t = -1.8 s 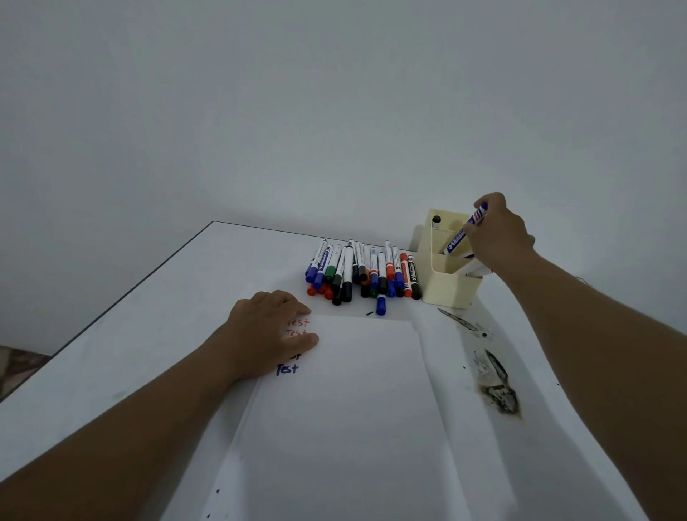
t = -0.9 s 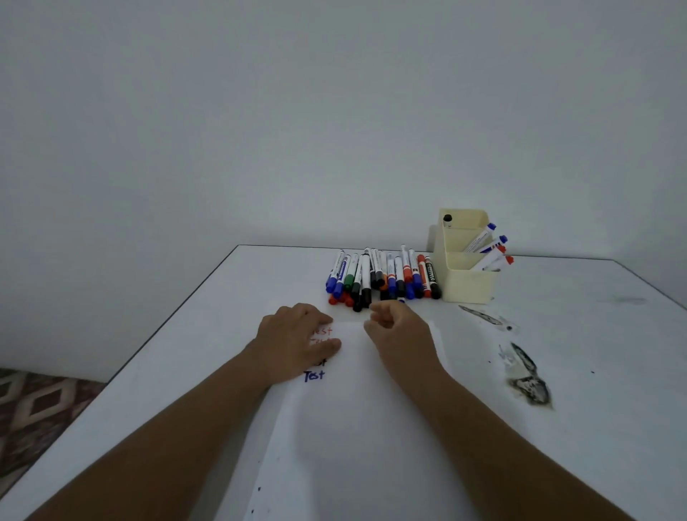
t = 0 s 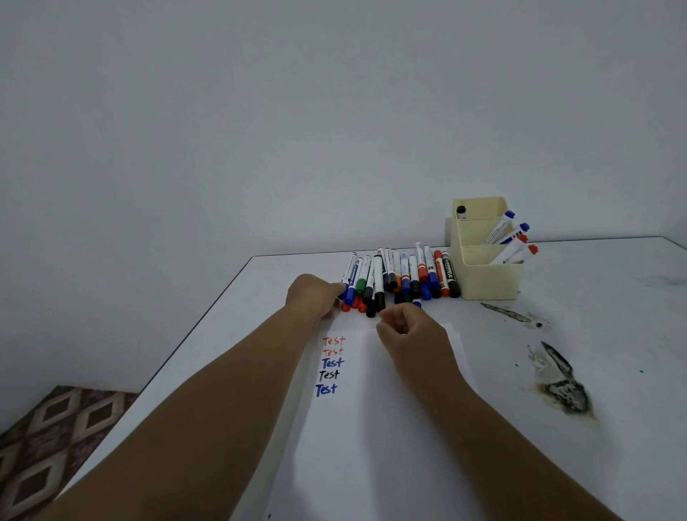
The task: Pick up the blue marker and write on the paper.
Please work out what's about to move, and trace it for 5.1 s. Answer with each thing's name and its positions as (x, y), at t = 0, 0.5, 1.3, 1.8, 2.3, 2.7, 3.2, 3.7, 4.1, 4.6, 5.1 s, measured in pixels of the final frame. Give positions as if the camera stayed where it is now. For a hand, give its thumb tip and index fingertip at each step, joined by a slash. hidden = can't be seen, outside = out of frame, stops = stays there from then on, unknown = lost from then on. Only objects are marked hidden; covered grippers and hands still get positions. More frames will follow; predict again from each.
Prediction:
blue marker with white barrel: (349, 273) (341, 266) (409, 310) (406, 313) (414, 309) (412, 310) (417, 307) (364, 342) (356, 354) stops
blue marker cap: (343, 290) (331, 286) hidden hidden (335, 318) stops
left hand: (344, 284)/(332, 301) (327, 285)/(323, 285) (387, 326)/(384, 319) (384, 330)/(381, 308) (330, 318)/(341, 300) (325, 352)/(314, 312) (321, 358)/(328, 333) (322, 359)/(328, 333) (324, 365)/(327, 333) stops
right hand: (383, 320)/(382, 310) (386, 318)/(386, 308) (407, 298)/(404, 305) (407, 301)/(404, 305) (417, 295)/(416, 301) (413, 298)/(413, 302) (414, 295)/(414, 298) (328, 365)/(335, 351) (320, 373)/(334, 368) (317, 370)/(330, 369) (323, 372)/(341, 366)

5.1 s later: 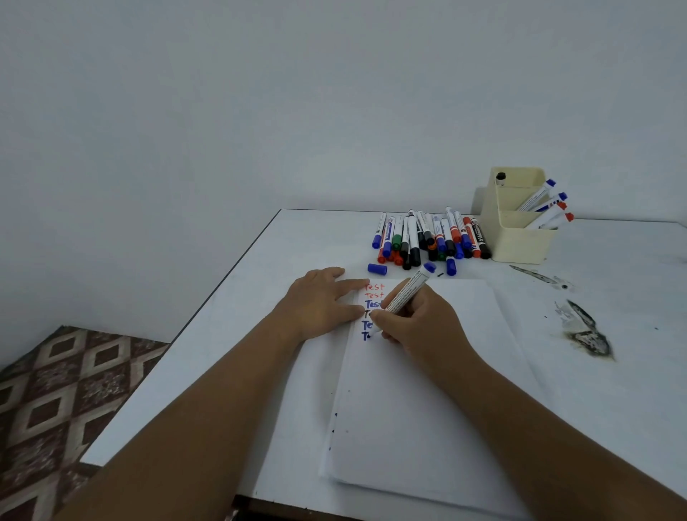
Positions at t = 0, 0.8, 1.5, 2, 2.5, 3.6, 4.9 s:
blue marker with white barrel: (403, 297) (408, 293) (412, 291) (439, 285) (444, 279) (429, 276) (415, 278)
blue marker cap: (377, 269) (377, 269) (377, 269) (377, 269) (378, 269) (367, 256) (372, 263)
left hand: (362, 306)/(366, 277) (363, 306)/(365, 277) (363, 306)/(365, 277) (362, 306)/(365, 278) (368, 266)/(372, 254) (369, 257)/(375, 251) (373, 268)/(380, 259)
right hand: (373, 308)/(386, 305) (378, 308)/(391, 306) (382, 308)/(393, 306) (409, 285)/(413, 281) (433, 271)/(433, 265) (438, 269)/(427, 269) (424, 274)/(418, 266)

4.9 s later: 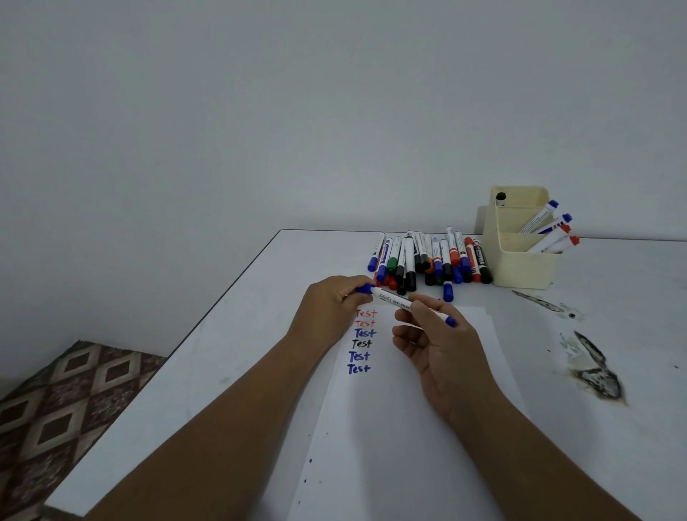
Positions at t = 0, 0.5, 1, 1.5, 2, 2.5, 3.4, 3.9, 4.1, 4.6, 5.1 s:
blue marker with white barrel: (408, 305) (411, 307) (416, 308) (422, 308) (424, 298) (513, 183) (525, 207) (531, 217) stops
blue marker cap: (363, 289) (367, 293) (372, 299) (383, 296) (381, 289) (473, 212) hidden hidden hidden hidden hidden
left hand: (363, 295)/(371, 285) (367, 297)/(376, 289) (368, 301)/(375, 299) (381, 311)/(368, 280) (375, 315)/(360, 306) (375, 315)/(361, 302) (375, 312)/(361, 302) (375, 311)/(362, 300) (370, 296)/(360, 294) (389, 287)/(373, 253) (373, 274)/(367, 260)
right hand: (413, 304)/(407, 295) (416, 302)/(409, 297) (420, 300)/(412, 300) (420, 303)/(417, 300) (425, 300)/(425, 288) (518, 177)/(548, 140) (509, 208)/(502, 187) (408, 295)/(409, 276) (416, 294)/(415, 279) stops

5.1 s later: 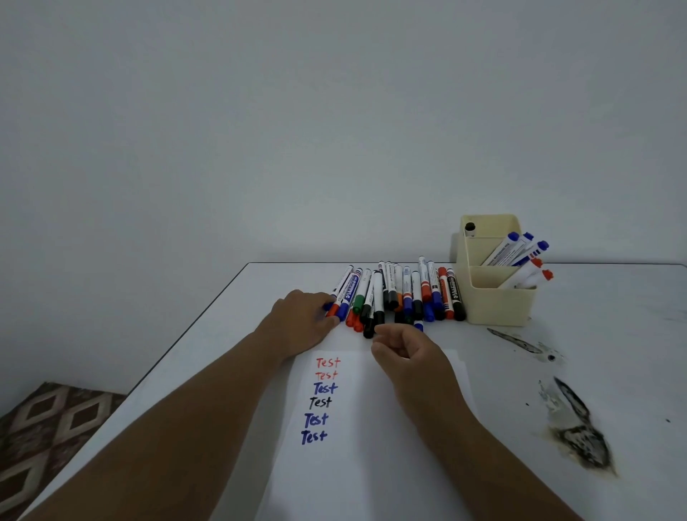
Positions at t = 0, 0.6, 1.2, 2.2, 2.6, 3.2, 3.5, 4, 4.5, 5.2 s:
blue marker with blue label: (339, 288) (316, 302) (398, 337) (400, 344) (387, 347) (350, 391) (349, 391) (355, 390) (351, 393) (362, 388)
blue marker cap: (327, 305) (294, 321) (353, 352) hidden hidden hidden hidden hidden hidden hidden
left hand: (338, 315)/(333, 297) (300, 323)/(301, 327) (358, 353)/(369, 331) (305, 406)/(313, 374) (306, 404)/(311, 376) (301, 401)/(309, 374) stops
right hand: (376, 341)/(376, 325) (377, 341)/(377, 327) (400, 318)/(397, 328) (395, 316)/(391, 343) (341, 357)/(371, 345) (307, 424)/(322, 415) (302, 424)/(325, 411) (311, 419)/(330, 406) (308, 426)/(328, 407) (324, 419)/(341, 407)

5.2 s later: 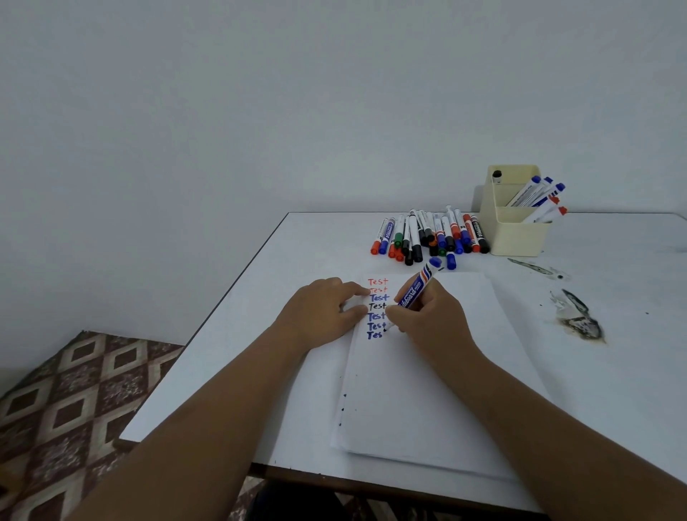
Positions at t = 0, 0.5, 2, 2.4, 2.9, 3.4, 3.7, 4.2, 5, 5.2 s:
blue marker with blue label: (414, 291) (415, 288) (406, 292) (393, 301) (395, 299) (398, 293) (419, 283) (517, 196) (524, 171) (514, 187)
blue marker cap: hidden hidden (351, 297) (354, 299) (351, 299) (356, 292) (375, 290) (474, 222) (507, 199) hidden
left hand: (363, 302)/(367, 287) (365, 303)/(365, 273) (357, 301)/(362, 259) (365, 299)/(363, 293) (368, 302)/(350, 309) (376, 308)/(365, 282) (376, 311)/(369, 285) (389, 294)/(373, 266) (392, 294)/(379, 265) (391, 293)/(380, 265)
right hand: (389, 309)/(401, 302) (389, 307)/(402, 299) (390, 296)/(396, 287) (377, 305)/(381, 298) (377, 302)/(383, 296) (384, 295)/(389, 286) (412, 282)/(428, 265) (523, 195)/(548, 158) (532, 159)/(534, 139) (522, 178)/(524, 167)

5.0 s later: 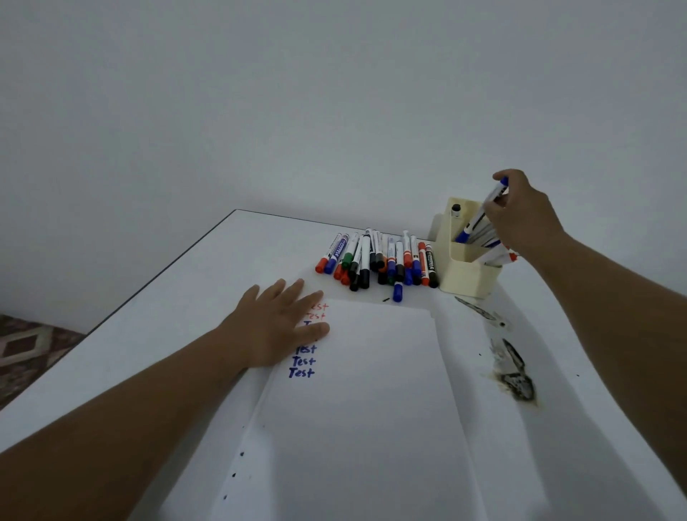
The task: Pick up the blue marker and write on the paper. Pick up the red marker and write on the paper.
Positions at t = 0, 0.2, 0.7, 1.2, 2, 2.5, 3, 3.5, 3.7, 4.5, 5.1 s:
blue marker with blue label: (482, 211) (471, 224) (494, 232) stops
red marker with white barrel: (330, 252) (330, 252) (330, 252) (330, 252) (304, 266) (360, 293) (379, 298) (388, 297) (392, 297) (397, 295) (384, 299)
red marker cap: (321, 265) (321, 265) (321, 265) (321, 265) hidden hidden hidden hidden (317, 271) (327, 293) (327, 293)
left hand: (326, 326)/(320, 287) (324, 326)/(321, 287) (325, 327)/(320, 288) (326, 296)/(316, 267) (293, 269)/(296, 264) (339, 301)/(354, 281) (352, 303)/(344, 301) (360, 310)/(352, 287) (310, 292)/(320, 269) (295, 329)/(302, 297) (297, 329)/(307, 307)
right hand: (492, 200)/(496, 179) (479, 217)/(483, 205) (384, 259)/(394, 227) (359, 305)/(364, 286) (362, 304)/(365, 287) (382, 279)/(382, 274) (402, 279)/(391, 290) (418, 276)/(405, 285) (424, 276)/(412, 283) (386, 290)/(405, 282) (351, 309)/(369, 298)

